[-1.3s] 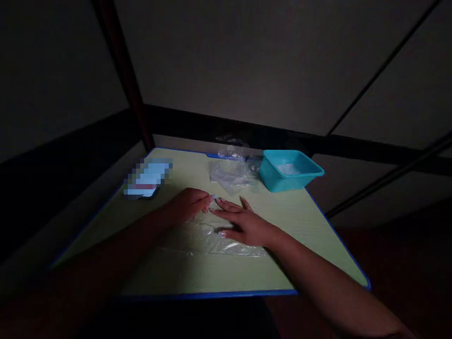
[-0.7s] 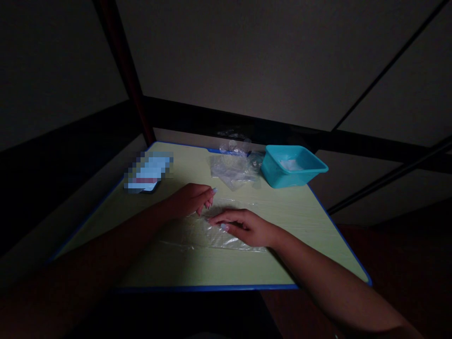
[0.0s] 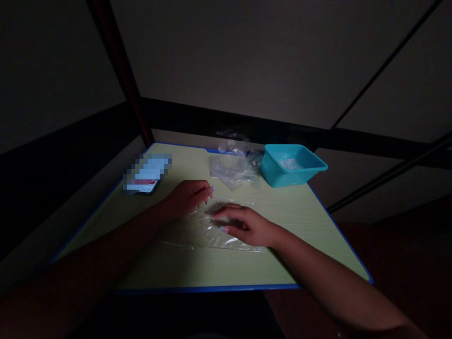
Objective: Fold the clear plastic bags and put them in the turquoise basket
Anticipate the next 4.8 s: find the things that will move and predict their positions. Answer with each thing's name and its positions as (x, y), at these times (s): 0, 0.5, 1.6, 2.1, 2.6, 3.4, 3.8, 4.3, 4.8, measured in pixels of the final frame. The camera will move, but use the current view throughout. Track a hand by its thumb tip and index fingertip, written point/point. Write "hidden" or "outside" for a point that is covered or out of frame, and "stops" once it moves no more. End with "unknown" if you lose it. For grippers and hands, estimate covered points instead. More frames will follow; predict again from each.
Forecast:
clear plastic bag: (215, 228) (211, 224) (213, 224) (222, 225) (222, 217) stops
left hand: (212, 190)/(207, 200) (210, 181)/(206, 196) (216, 192)/(205, 212) (218, 218)/(217, 222) (214, 214)/(211, 216) (218, 209)/(209, 212) (213, 205)/(208, 211) (214, 208)/(209, 210) (212, 205)/(206, 209)
right hand: (222, 230)/(211, 221) (244, 291)/(217, 264) (237, 287)/(221, 260) unknown

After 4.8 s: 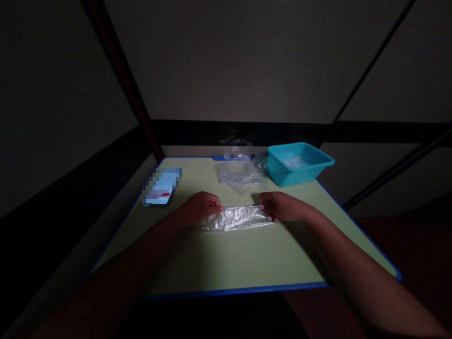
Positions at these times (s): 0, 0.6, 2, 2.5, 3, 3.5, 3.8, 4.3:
left hand: (224, 210)/(219, 215) (222, 209)/(218, 214) (223, 208)/(214, 214) (223, 208)/(216, 213) (226, 205)/(223, 199) (270, 318)/(281, 251) (263, 284)/(270, 232) (249, 262)/(256, 221)
right hand: (265, 209)/(264, 211) (263, 208)/(267, 212) (266, 210)/(269, 214) (259, 196)/(262, 200) (250, 214)/(253, 211) (250, 208)/(253, 206) stops

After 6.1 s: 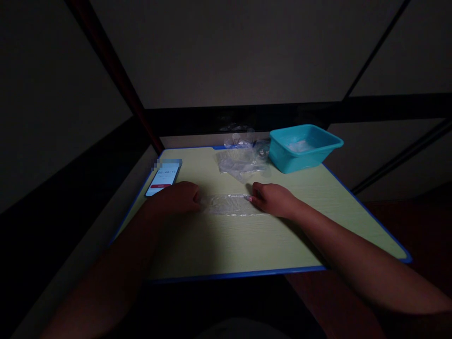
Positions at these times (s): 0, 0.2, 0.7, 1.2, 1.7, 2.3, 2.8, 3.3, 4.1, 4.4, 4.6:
left hand: (195, 208)/(194, 205) (194, 205)/(196, 206) (191, 199)/(196, 199) (195, 200)/(194, 200) (196, 192)/(196, 194) (202, 187)/(202, 185) (193, 202)/(196, 201) (192, 198)/(193, 199) (192, 193)/(191, 192) (198, 192)/(200, 190) (199, 197)/(204, 190)

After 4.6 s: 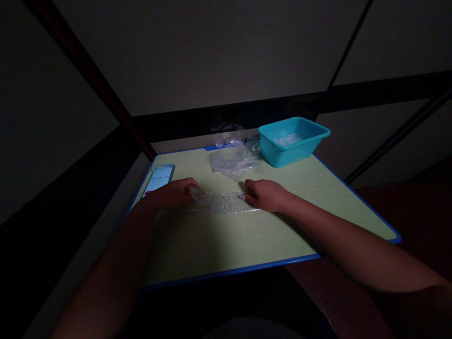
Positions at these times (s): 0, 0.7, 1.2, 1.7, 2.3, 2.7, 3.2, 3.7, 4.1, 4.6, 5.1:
left hand: (194, 200)/(198, 193) (187, 193)/(194, 193) (192, 198)/(196, 195) unknown

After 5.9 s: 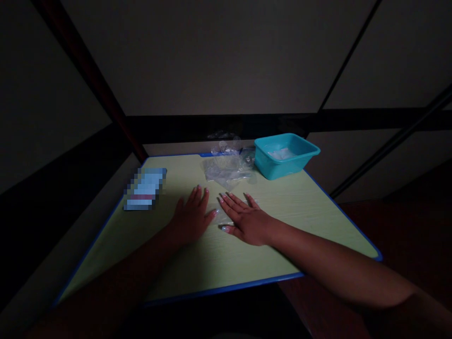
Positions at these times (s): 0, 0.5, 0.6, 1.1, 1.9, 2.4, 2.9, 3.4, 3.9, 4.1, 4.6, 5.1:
left hand: (213, 211)/(208, 192) (194, 186)/(194, 179) (194, 185)/(195, 186) (200, 210)/(189, 205) (195, 204)/(190, 201) (195, 205)/(188, 202) (193, 208)/(190, 204) (185, 211)/(185, 210) (191, 207)/(185, 204) (184, 210)/(186, 207) (199, 195)/(193, 200) (190, 171)/(202, 190)

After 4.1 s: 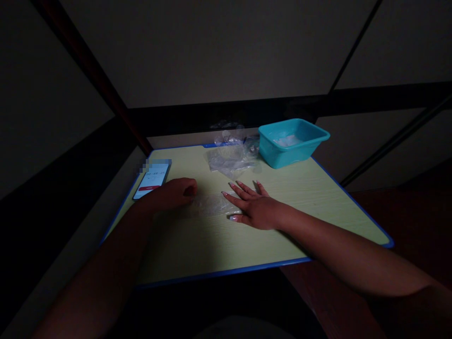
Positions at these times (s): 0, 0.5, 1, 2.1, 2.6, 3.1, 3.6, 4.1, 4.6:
clear plastic bag: (218, 204) (218, 204) (218, 204) (218, 205) (219, 204) (218, 205) (218, 203) (227, 201) (227, 200)
left hand: (190, 200)/(192, 198) (204, 186)/(197, 191) (194, 162)/(206, 180) (196, 164)/(209, 183) (199, 170)/(203, 186) (203, 169)/(205, 185) (206, 177)/(206, 188) (205, 191)/(204, 191) (211, 195)/(210, 197)

